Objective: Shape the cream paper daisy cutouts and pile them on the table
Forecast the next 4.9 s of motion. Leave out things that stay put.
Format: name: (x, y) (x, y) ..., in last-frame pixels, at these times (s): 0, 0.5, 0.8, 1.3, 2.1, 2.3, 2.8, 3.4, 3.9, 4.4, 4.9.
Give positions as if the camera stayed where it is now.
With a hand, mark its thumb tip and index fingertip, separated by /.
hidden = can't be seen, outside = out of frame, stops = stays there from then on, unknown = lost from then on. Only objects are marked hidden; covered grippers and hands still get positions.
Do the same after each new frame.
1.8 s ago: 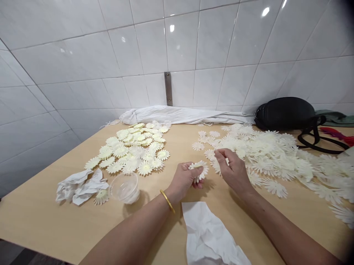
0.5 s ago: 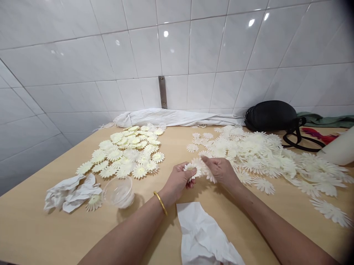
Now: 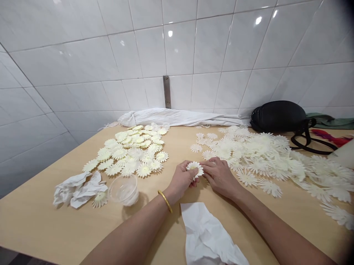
stack of cream paper daisy cutouts: (195, 170) (197, 169) (198, 167) (199, 169) (201, 173) (201, 170) (193, 168) (196, 166) (195, 172) (194, 168) (194, 167)
left hand: (202, 168)/(198, 167) (204, 165)/(198, 173) (197, 157)/(198, 176) (203, 168)/(197, 168) (204, 166)/(204, 169) (200, 163)/(196, 167) (200, 168)/(196, 167) (200, 165)/(197, 169) (199, 162)/(196, 167) (197, 162)/(200, 164) (199, 166)/(195, 169)
right hand: (205, 170)/(199, 170) (204, 162)/(202, 161) (200, 168)/(201, 172) (201, 168)/(205, 173) (203, 162)/(204, 174) (202, 165)/(205, 173) (206, 159)/(214, 171) (205, 161)/(204, 161) (208, 158)/(215, 168) (205, 160)/(217, 170) (214, 160)/(219, 169)

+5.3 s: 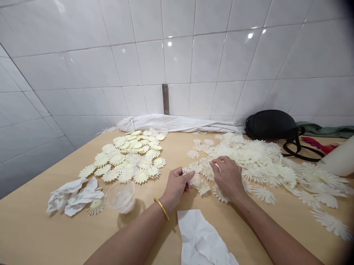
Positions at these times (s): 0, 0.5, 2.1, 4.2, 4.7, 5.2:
stack of cream paper daisy cutouts: (190, 175) (190, 173) hidden (186, 169) (183, 168) (189, 175)
left hand: (197, 171)/(189, 179) (193, 168)/(191, 177) (180, 165)/(182, 160) (173, 159)/(187, 163) (182, 163)/(184, 164) (197, 171)/(194, 175)
right hand: (214, 162)/(211, 163) (198, 177)/(190, 169) (175, 173)/(172, 174) (100, 213)/(116, 212) (189, 174)/(182, 174) (192, 172)/(189, 166)

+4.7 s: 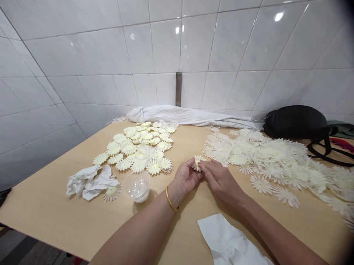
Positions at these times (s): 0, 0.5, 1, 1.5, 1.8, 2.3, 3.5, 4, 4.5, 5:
stack of cream paper daisy cutouts: (198, 163) (205, 172) (211, 170) (216, 168) (219, 167) hidden (208, 170) (212, 170) (209, 171) (209, 166)
left hand: (196, 159)/(199, 160) (214, 168)/(210, 172) (191, 154)/(210, 163) (211, 161)/(210, 172) (210, 160)/(207, 169) (214, 166)/(212, 173) (210, 158)/(208, 174) (222, 173)/(217, 176) (217, 174)/(209, 175) (213, 173)/(209, 167)
right hand: (205, 170)/(197, 169) (210, 169)/(205, 162) (203, 178)/(194, 162) (227, 152)/(225, 169) (211, 168)/(213, 158) (237, 147)/(233, 166) (212, 169)/(210, 166) (215, 165)/(218, 167) (213, 167)/(216, 170) (236, 156)/(236, 155)

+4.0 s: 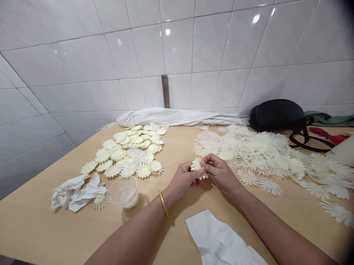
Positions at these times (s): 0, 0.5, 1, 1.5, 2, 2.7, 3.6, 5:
left hand: (206, 170)/(203, 173) (203, 171)/(196, 172) (199, 170)/(196, 165) (201, 164)/(198, 168) (196, 156)/(194, 170) (193, 156)/(196, 178) (206, 167)/(199, 176) (201, 165)/(195, 173)
right hand: (201, 162)/(204, 164) (198, 165)/(202, 167) (221, 152)/(221, 150) (201, 160)/(197, 164) (199, 163)/(196, 167) (201, 161)/(204, 169) (213, 155)/(211, 154) (209, 157)/(206, 156)

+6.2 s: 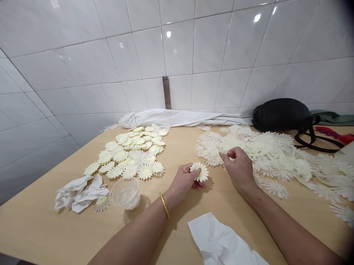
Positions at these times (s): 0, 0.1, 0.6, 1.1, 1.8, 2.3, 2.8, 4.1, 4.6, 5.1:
left hand: (206, 167)/(201, 174) (206, 167)/(200, 176) (202, 162)/(200, 174) (207, 164)/(203, 176) (203, 166)/(199, 173) (197, 159)/(198, 175) (206, 168)/(204, 173) (206, 168)/(206, 172) (208, 170)/(205, 173) (204, 166)/(201, 171)
right hand: (222, 152)/(229, 157) (222, 152)/(228, 154) (200, 167)/(197, 166) (208, 166)/(204, 170) (215, 156)/(212, 158) (198, 172)/(195, 166) (201, 164)/(205, 168) (204, 162)/(206, 170) (203, 163)/(206, 170) (225, 154)/(224, 155)

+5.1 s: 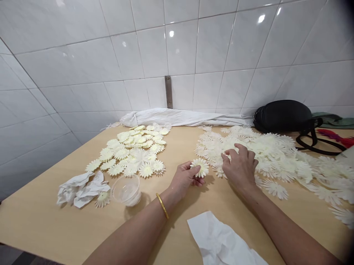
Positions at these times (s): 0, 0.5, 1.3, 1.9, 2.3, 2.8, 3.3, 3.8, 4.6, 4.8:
left hand: (205, 165)/(201, 170) (209, 172)/(205, 170) (201, 158)/(198, 175) (205, 165)/(204, 171) (202, 162)/(197, 172) (192, 155)/(198, 175) (206, 167)/(199, 174) (201, 159)/(197, 173) (205, 166)/(198, 174) (204, 162)/(198, 173)
right hand: (225, 154)/(225, 155) (207, 160)/(205, 166) (200, 165)/(198, 167) (226, 153)/(224, 151) (213, 155)/(210, 157) (201, 166)/(201, 170) (224, 152)/(220, 149) (207, 159)/(205, 159) (212, 156)/(207, 155) (203, 162)/(197, 162)

